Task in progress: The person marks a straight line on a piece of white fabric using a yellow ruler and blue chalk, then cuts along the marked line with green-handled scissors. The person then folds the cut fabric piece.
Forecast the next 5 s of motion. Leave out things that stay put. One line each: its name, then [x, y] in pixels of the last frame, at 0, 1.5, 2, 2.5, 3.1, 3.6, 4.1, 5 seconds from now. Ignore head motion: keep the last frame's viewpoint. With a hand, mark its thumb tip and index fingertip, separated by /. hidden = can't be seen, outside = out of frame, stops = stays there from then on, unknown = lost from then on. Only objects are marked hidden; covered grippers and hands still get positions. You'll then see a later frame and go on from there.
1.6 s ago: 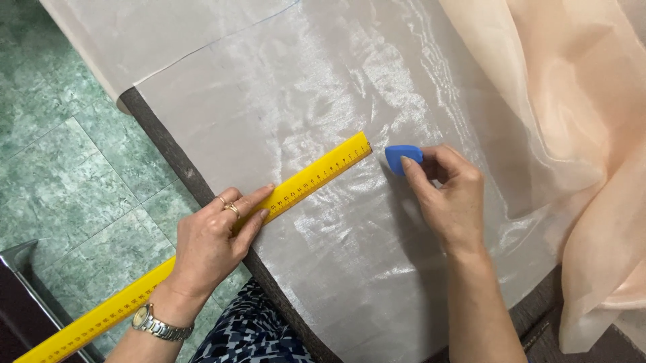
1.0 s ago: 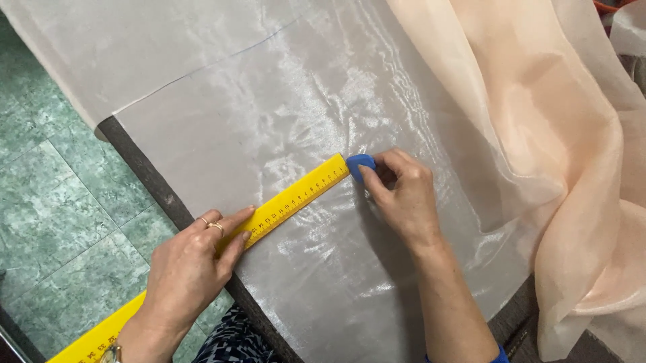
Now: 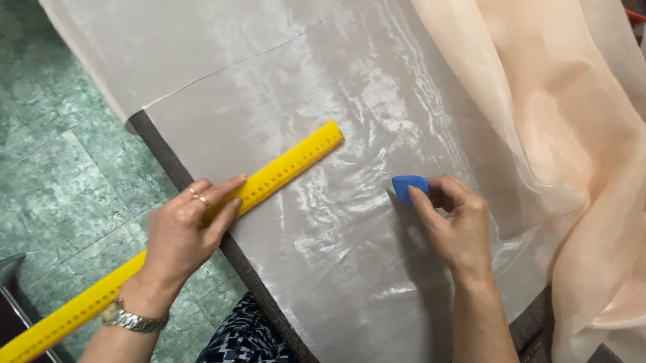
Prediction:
yellow ruler: [161, 252] [179, 254] [181, 256] [184, 252] [153, 237] [165, 236] [166, 236] [175, 229]
blue tailor's chalk: [409, 188] [394, 171] [378, 152] [366, 144] [393, 166] [386, 163] [382, 160] [362, 124]
left hand: [236, 203]/[243, 183] [250, 210]/[259, 191] [250, 211]/[261, 191] [254, 212]/[256, 190] [228, 186]/[231, 168] [238, 191]/[246, 171] stops
right hand: [414, 190]/[416, 188] [396, 171]/[399, 169] [379, 153]/[383, 151] [366, 147]/[371, 152] [396, 168]/[398, 168] [388, 164]/[393, 162] [386, 161]/[389, 158] [364, 127]/[369, 125]

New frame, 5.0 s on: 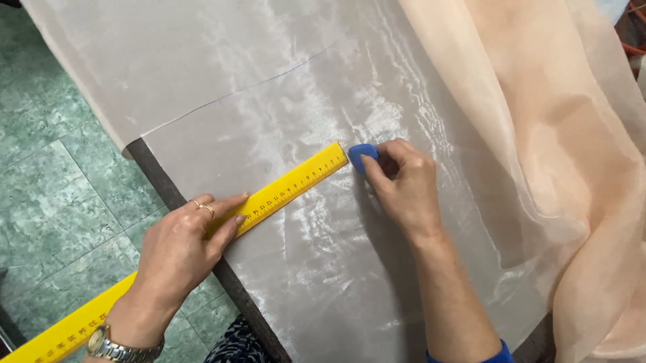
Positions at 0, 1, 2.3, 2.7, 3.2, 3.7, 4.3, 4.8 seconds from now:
yellow ruler: [170, 264] [126, 246] [152, 249] [152, 248] [157, 247] [167, 244] [126, 226] [139, 230]
blue tailor's chalk: [362, 156] [400, 190] [376, 154] [368, 150] [353, 141] [344, 135] [372, 153] [368, 148]
left hand: [237, 222]/[246, 203] [212, 194]/[222, 173] [225, 205]/[234, 184] [226, 206]/[233, 186] [224, 207]/[234, 187] [227, 206]/[232, 186] [205, 182]/[213, 162] [214, 187]/[222, 168]
right hand: [365, 159]/[369, 157] [404, 193]/[408, 188] [378, 155]/[382, 153] [371, 150]/[375, 148] [356, 144]/[360, 140] [344, 137]/[348, 140] [377, 155]/[382, 151] [371, 150]/[375, 148]

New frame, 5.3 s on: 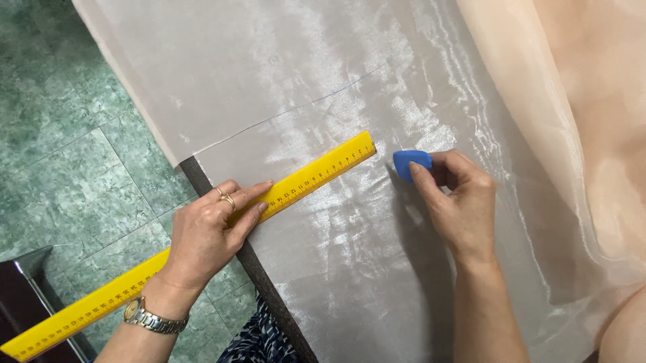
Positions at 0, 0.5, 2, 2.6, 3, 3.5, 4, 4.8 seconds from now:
yellow ruler: [189, 250] [200, 244] [167, 217] [168, 217] [167, 222] [174, 216] [137, 191] [145, 190]
blue tailor's chalk: [411, 164] [389, 143] [397, 146] [391, 138] [379, 121] [368, 113] [402, 129] [383, 118]
left hand: [261, 205]/[269, 185] [262, 207]/[267, 185] [241, 176]/[249, 159] [240, 174]/[249, 159] [239, 178]/[248, 161] [241, 178]/[250, 164] [213, 144]/[218, 124] [224, 151]/[233, 137]
right hand: [413, 165]/[417, 163] [388, 145]/[392, 150] [399, 145]/[404, 143] [394, 137]/[398, 136] [379, 122]/[386, 120] [369, 116]/[372, 113] [407, 132]/[411, 136] [386, 118]/[392, 114]

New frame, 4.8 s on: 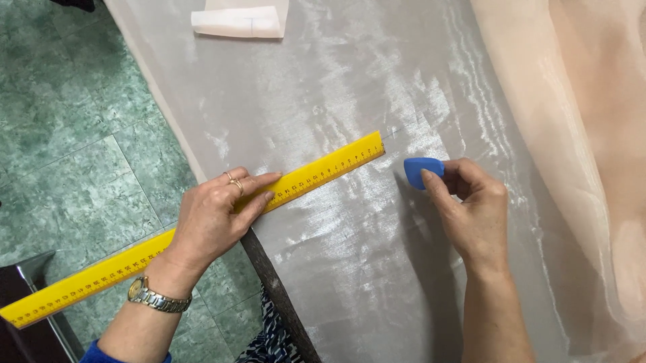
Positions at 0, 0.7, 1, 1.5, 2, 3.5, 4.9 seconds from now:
yellow ruler: [195, 232] [203, 230] [207, 230] [192, 210] [189, 211] [199, 209] [286, 304]
blue tailor's chalk: [422, 171] [405, 150] [397, 146] [424, 162] [420, 163] [398, 137] outside
left hand: [268, 194]/[278, 181] [267, 194]/[278, 181] [271, 196]/[279, 182] [248, 180]/[259, 161] [256, 176]/[268, 162] [259, 178]/[270, 163] [252, 269]/[231, 271]
right hand: [425, 172]/[431, 168] [405, 153]/[412, 150] [398, 147]/[402, 144] [426, 166]/[431, 162] [422, 165]/[426, 161] [399, 140]/[404, 136] outside

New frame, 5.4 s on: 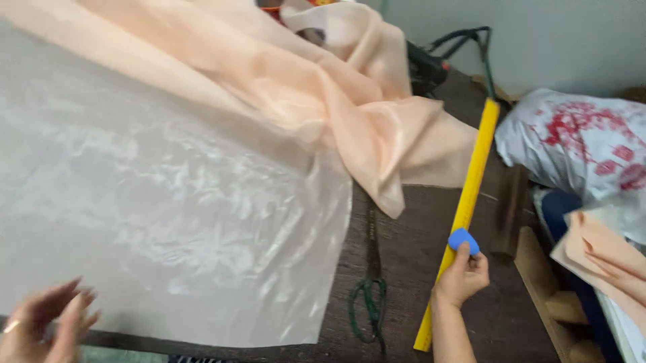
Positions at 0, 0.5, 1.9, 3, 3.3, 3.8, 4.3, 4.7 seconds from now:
yellow ruler: [459, 227] [457, 255] [445, 257] stops
blue tailor's chalk: [463, 241] [451, 248] stops
green-handled scissors: [371, 274] [371, 274] [406, 268] [391, 302] [394, 296] stops
left hand: [81, 296]/[74, 288] outside [318, 311]/[268, 295] [328, 326]/[273, 301] [327, 324]/[273, 300] unknown
right hand: [467, 244]/[466, 247] [454, 250]/[458, 253] [417, 294]/[414, 267] [446, 339]/[404, 311] [412, 310]/[395, 287] [411, 311]/[398, 288] [434, 327]/[404, 308] [428, 322]/[401, 300]

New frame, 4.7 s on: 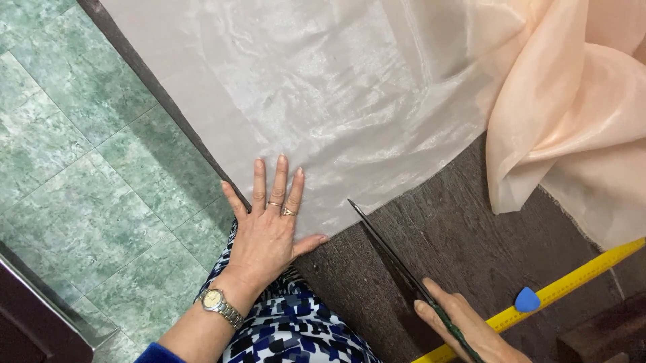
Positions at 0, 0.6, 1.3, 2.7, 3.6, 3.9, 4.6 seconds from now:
green-handled scissors: [417, 285] [404, 264] [405, 262] [392, 252] [377, 241] [377, 240] [363, 230]
left hand: [328, 241]/[301, 171] [329, 243]/[294, 170] [328, 245]/[295, 171] [329, 244]/[292, 170] [329, 244]/[289, 169] stops
right hand: [433, 340]/[422, 294] [402, 281]/[390, 270] [402, 279]/[407, 286] [383, 266]/[383, 274] [365, 254]/[365, 261] [365, 248]/[382, 233] [350, 238]/[347, 244]

